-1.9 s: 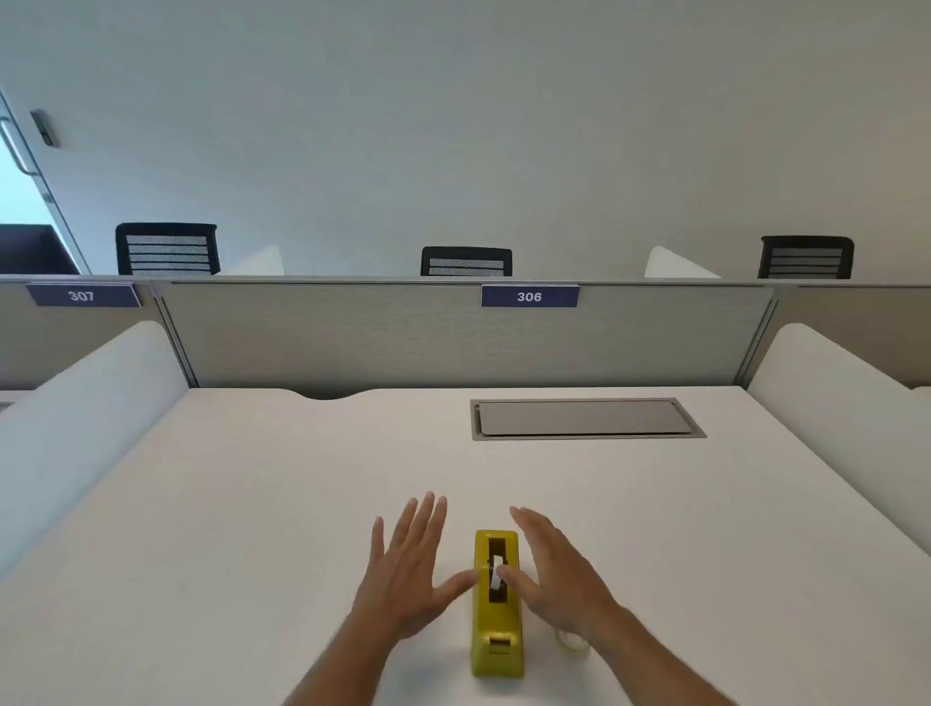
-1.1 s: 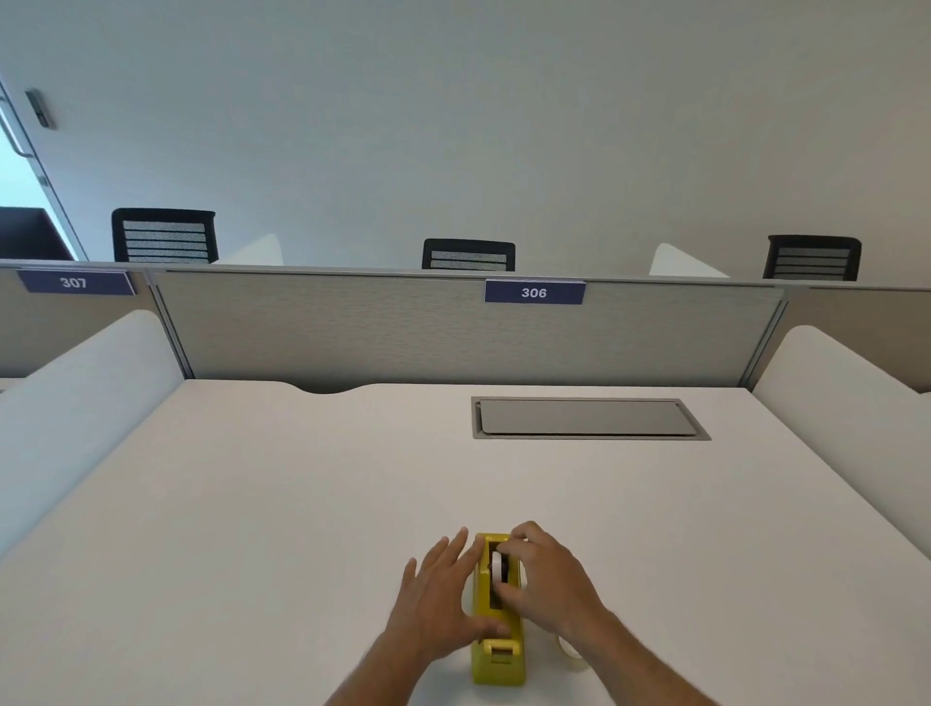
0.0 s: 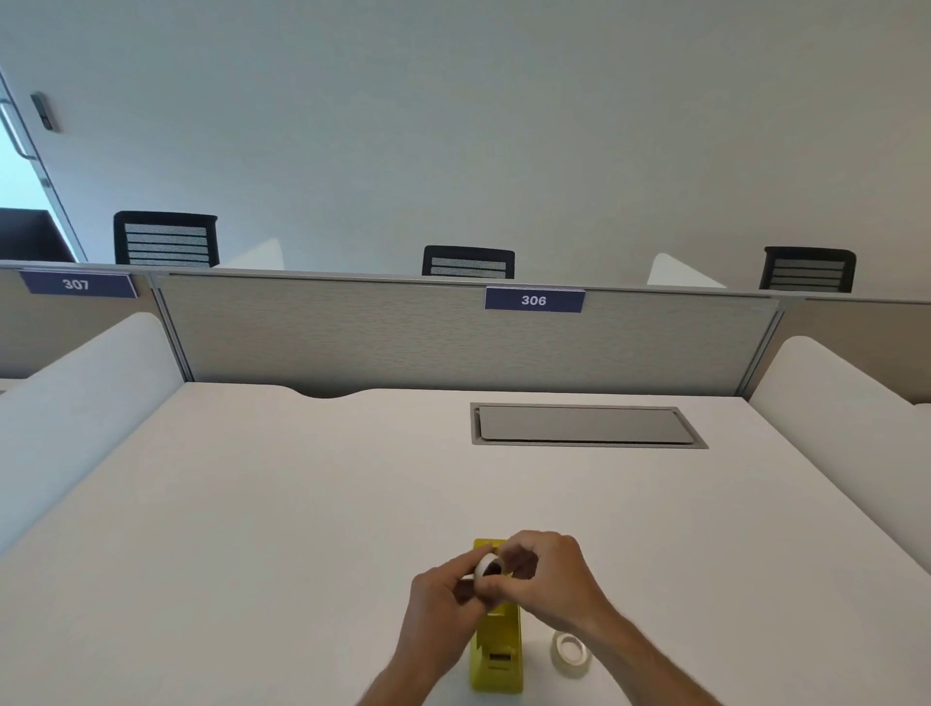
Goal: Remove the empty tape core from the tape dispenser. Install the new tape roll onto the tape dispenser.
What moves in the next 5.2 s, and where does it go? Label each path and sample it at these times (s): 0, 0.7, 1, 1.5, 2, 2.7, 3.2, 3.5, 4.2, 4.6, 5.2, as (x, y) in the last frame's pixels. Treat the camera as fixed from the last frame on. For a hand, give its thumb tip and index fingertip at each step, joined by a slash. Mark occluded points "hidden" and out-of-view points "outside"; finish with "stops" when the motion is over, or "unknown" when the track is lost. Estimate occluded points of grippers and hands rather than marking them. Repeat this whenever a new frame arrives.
empty white tape core: (487, 569) (494, 585) (494, 586) (496, 588) (504, 586) (531, 575) (559, 591) (564, 602) (565, 603) hidden hidden
black dispenser spindle: (493, 571) (493, 585) (494, 586) (494, 590) (504, 587) (495, 574) (490, 577) (489, 574) (497, 592) (514, 594) (513, 586)
cream-colored tape roll: (570, 654) (570, 654) (570, 654) (570, 654) (570, 654) (570, 654) (570, 654) (570, 654) (567, 642) (539, 596) (527, 587)
left hand: (494, 594)/(500, 549) (494, 612)/(511, 568) (499, 612)/(513, 570) (503, 612)/(517, 571) (510, 608)/(526, 567) (502, 600)/(502, 567) (500, 598)/(492, 561) (497, 584)/(487, 550) (508, 608)/(502, 571) (523, 614)/(519, 577) (512, 598)/(528, 568)
right hand: (479, 583)/(489, 564) (493, 584)/(489, 574) (494, 583)/(489, 574) (495, 587)/(491, 577) (496, 594)/(493, 572) (520, 574)/(531, 562) (565, 581)/(561, 579) (577, 592)/(566, 584) (537, 651)/(561, 615) (528, 620)/(531, 577) (519, 607)/(519, 567)

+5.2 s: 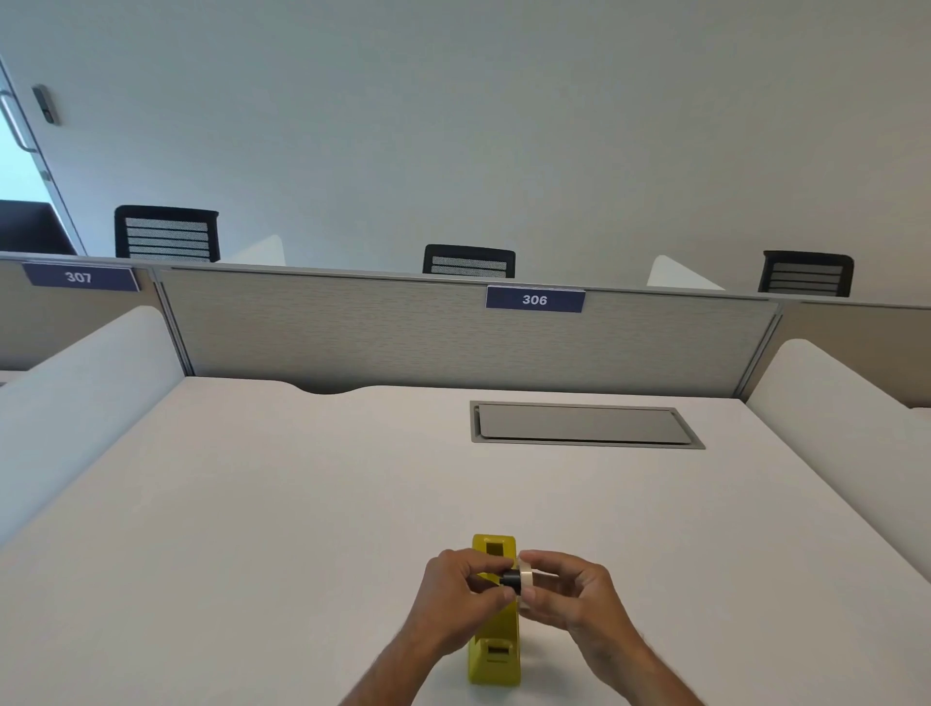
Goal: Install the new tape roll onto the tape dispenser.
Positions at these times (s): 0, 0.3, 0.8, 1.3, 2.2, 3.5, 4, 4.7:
black dispenser spindle: (512, 579) (511, 578) (498, 574) (493, 562) (489, 563) (490, 567) (490, 574) (489, 580)
cream-colored tape roll: (527, 579) (521, 578) (507, 575) (500, 562) (492, 559) (495, 565) (496, 571) (495, 578)
left hand: (511, 592)/(527, 562) (508, 593)/(529, 562) (494, 590)/(517, 559) (495, 592)/(479, 527) (495, 602)/(481, 528) (483, 568)/(489, 544) (488, 580)/(485, 537) (495, 597)/(493, 542)
right hand: (518, 600)/(518, 562) (512, 598)/(514, 561) (501, 608)/(502, 560) (493, 592)/(496, 548) (489, 593)/(488, 549) (490, 589)/(488, 548) (489, 591)/(487, 553) (497, 585)/(487, 566)

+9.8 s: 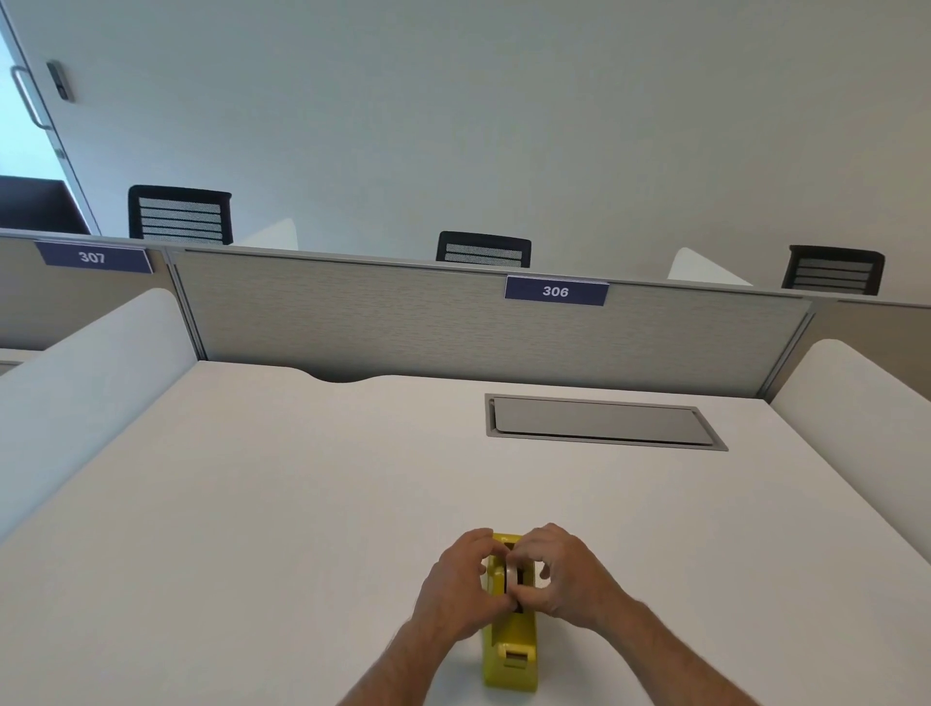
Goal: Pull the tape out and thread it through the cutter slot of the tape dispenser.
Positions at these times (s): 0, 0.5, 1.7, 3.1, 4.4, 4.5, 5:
right hand: (512, 591)/(504, 568) (511, 578)/(501, 566) stops

